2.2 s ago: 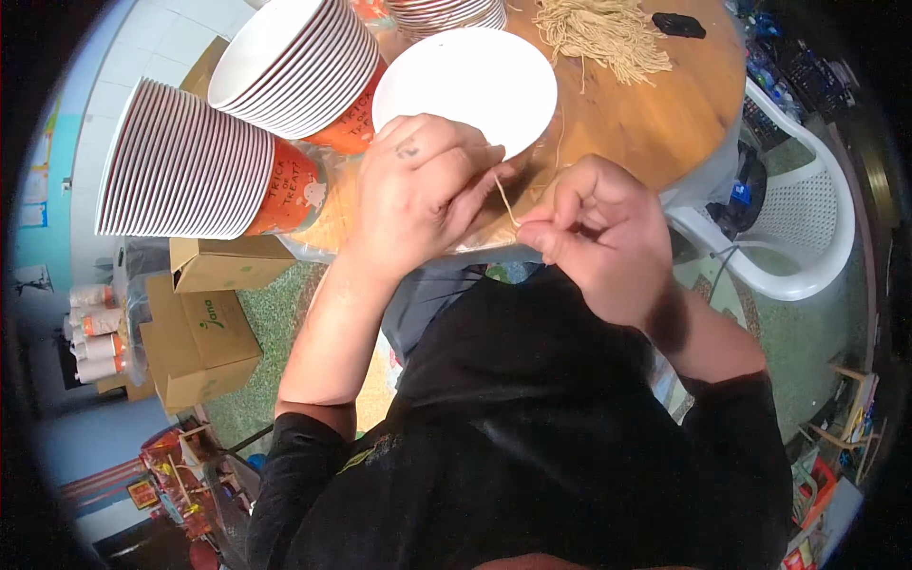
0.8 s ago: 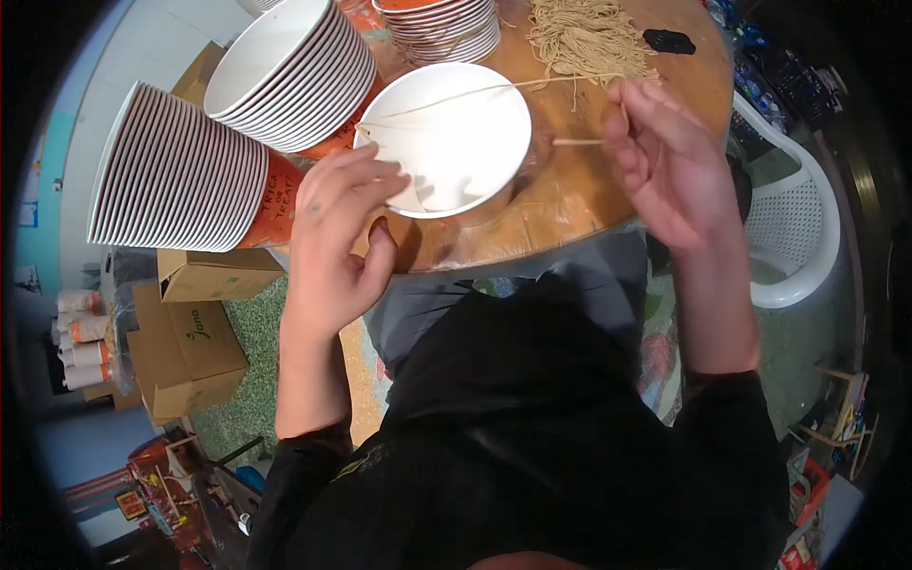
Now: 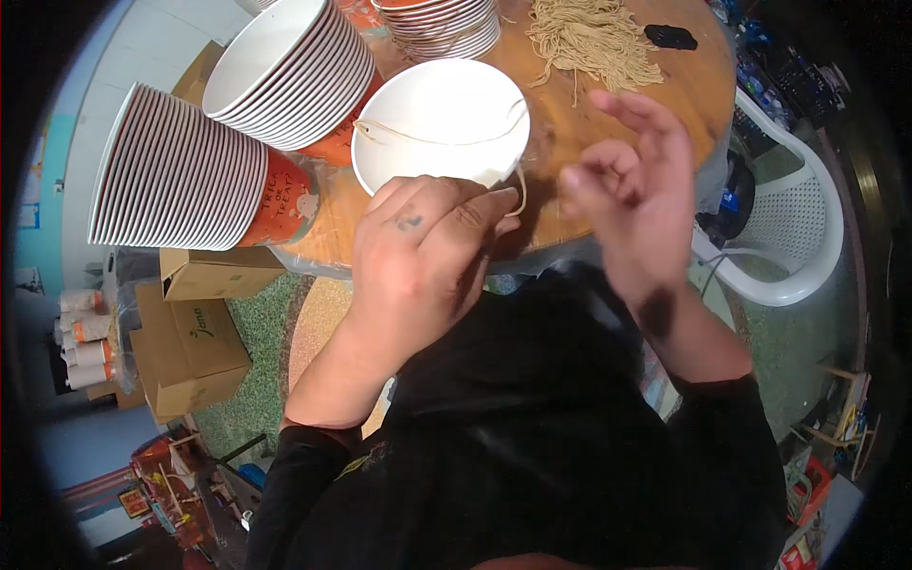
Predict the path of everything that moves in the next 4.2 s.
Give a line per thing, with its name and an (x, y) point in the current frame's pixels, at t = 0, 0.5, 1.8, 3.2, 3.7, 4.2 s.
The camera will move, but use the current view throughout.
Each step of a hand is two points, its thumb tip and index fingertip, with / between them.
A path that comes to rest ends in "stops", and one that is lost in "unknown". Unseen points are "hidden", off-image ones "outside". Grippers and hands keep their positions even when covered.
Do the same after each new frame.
orange paper bucket with white interior: (440, 131) (440, 131) (430, 119) (438, 123) (449, 126) (463, 124)
piece of tan twine: (470, 142) (486, 187) (495, 166) (497, 125) (502, 143) (509, 155)
left hand: (497, 225)/(506, 200) (471, 254)/(471, 239) (472, 162)/(481, 159) (494, 133)/(488, 137) (493, 137)/(482, 141) (496, 154)/(486, 145)
right hand: (564, 166)/(607, 94) (497, 238)/(486, 212) (509, 182)/(518, 178) (508, 126)/(513, 115) (518, 144)/(529, 132) (530, 146)/(561, 153)

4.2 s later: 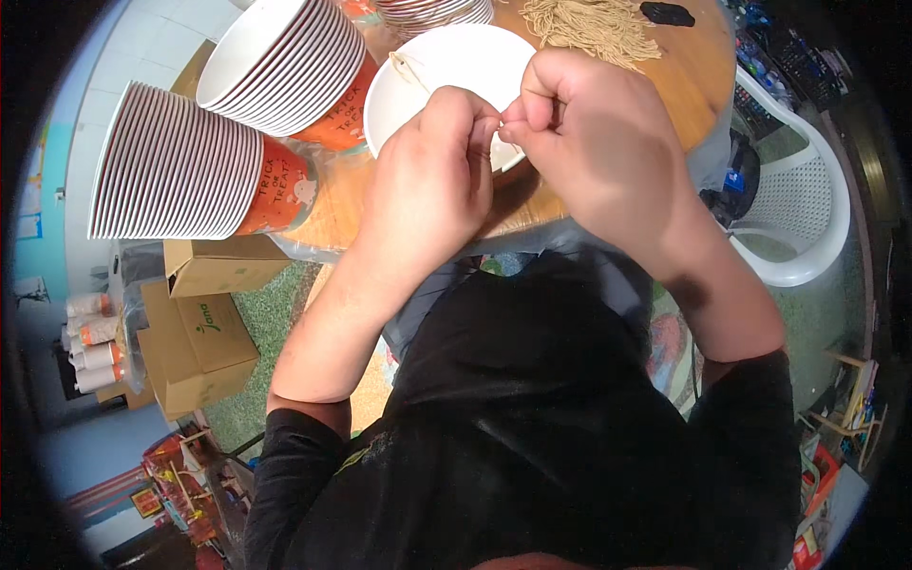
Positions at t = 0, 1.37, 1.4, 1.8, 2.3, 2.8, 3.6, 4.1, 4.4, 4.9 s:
orange paper bucket with white interior: (453, 100) (510, 92) (512, 93) (524, 90) (530, 77) (514, 78) (507, 86) (506, 83) (513, 81) (524, 83)
piece of tan twine: (500, 125) (568, 128) (570, 128) (574, 138) (580, 128) (565, 120) (556, 125) (553, 123) (562, 122) (563, 134)
left hand: (488, 127)/(476, 118) (561, 149)/(562, 139) (564, 150)/(565, 139) (564, 150)/(556, 140) (564, 128)/(555, 120) (547, 113)/(541, 119) (546, 113)/(550, 126) (548, 107)/(549, 126) (561, 105)/(560, 120) (555, 98)/(547, 70)
right hand: (521, 115)/(552, 120) (588, 128)/(589, 125) (590, 129)/(590, 124) (587, 129)/(589, 81) (590, 126)/(595, 72) (594, 121)/(594, 109) (577, 136)/(583, 123) (574, 142)/(589, 139) (580, 136)/(596, 133) (593, 173)/(601, 180)

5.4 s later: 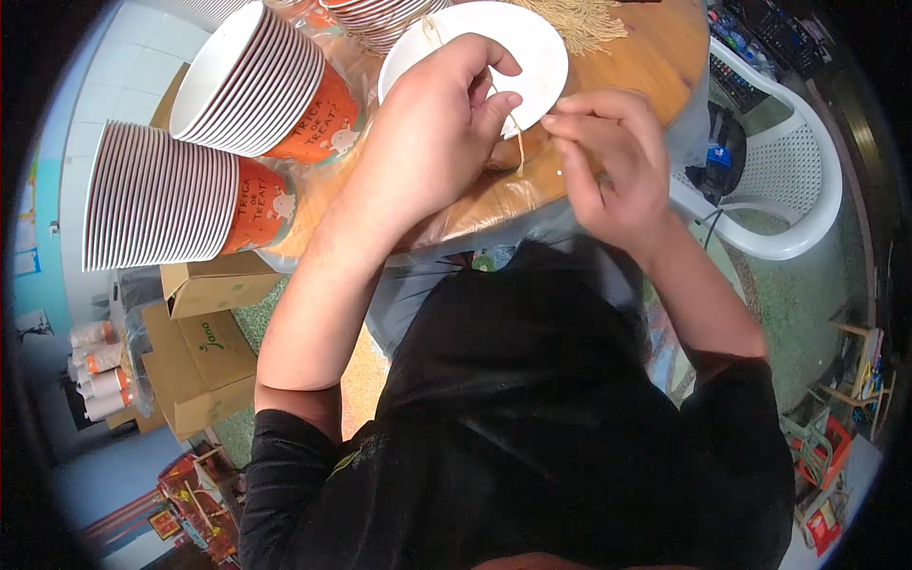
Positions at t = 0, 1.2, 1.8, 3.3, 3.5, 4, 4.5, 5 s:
orange paper bucket with white interior: (476, 78) (483, 86) (485, 105) (450, 127) (452, 129) (451, 128) (453, 127) (444, 128)
piece of tan twine: (513, 125) (514, 109) (514, 118) (559, 100) (558, 97) (555, 117) (551, 129) (550, 129)
left hand: (514, 101)/(505, 75) (501, 74)/(517, 40) (527, 57)/(531, 38) (534, 146)/(518, 144) (537, 141)/(522, 148) (541, 139)/(531, 147) (542, 141)/(533, 142) (532, 120)/(524, 116)
right hand: (568, 143)/(553, 123) (525, 110)/(524, 112) (517, 110)/(519, 122) (558, 128)/(540, 123) (565, 125)/(545, 124) (559, 153)/(552, 142) (569, 153)/(574, 133) (561, 143)/(574, 138)

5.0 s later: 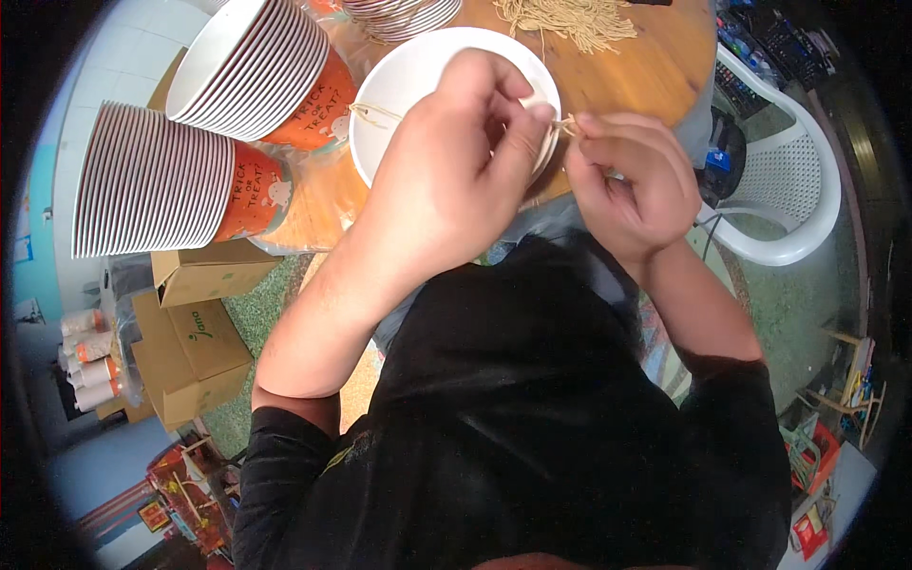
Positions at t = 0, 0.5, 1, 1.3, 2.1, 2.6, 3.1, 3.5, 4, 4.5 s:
orange paper bucket with white interior: (453, 117) (464, 112) (474, 117) (469, 110) (467, 113) (497, 118) outside outside outside outside
piece of tan twine: (561, 124) (562, 126) (559, 147) (556, 140) (519, 129) (352, 150) hidden hidden hidden hidden
left hand: (544, 114)/(536, 109) (553, 118)/(565, 111) (557, 124)/(559, 125) (535, 108)/(534, 113) (467, 166)/(472, 157) (260, 148)/(295, 141) (439, 134)/(416, 102) (451, 150)/(440, 133) (452, 151)/(442, 139) (317, 109)/(250, 80)
right hand: (571, 139)/(586, 134) (563, 132)/(574, 134) (574, 139)/(588, 150) (586, 147)/(613, 165) (576, 161)/(619, 64) (536, 248)/(640, 86) unknown

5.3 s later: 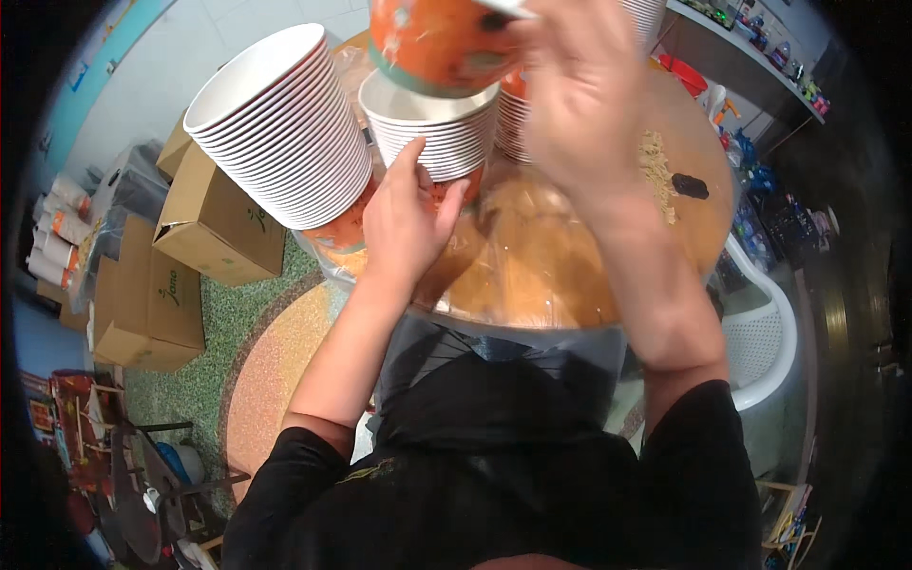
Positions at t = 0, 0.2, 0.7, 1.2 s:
orange paper bucket with white interior: (445, 31) (590, 109) (513, 221) (523, 215)
left hand: (459, 184)/(423, 141) (459, 263)/(432, 233) (504, 290)/(508, 272) (490, 277)/(508, 256)
right hand: (491, 53)/(514, 12) (633, 190)/(630, 177) (611, 228)/(610, 212) (617, 212)/(619, 208)

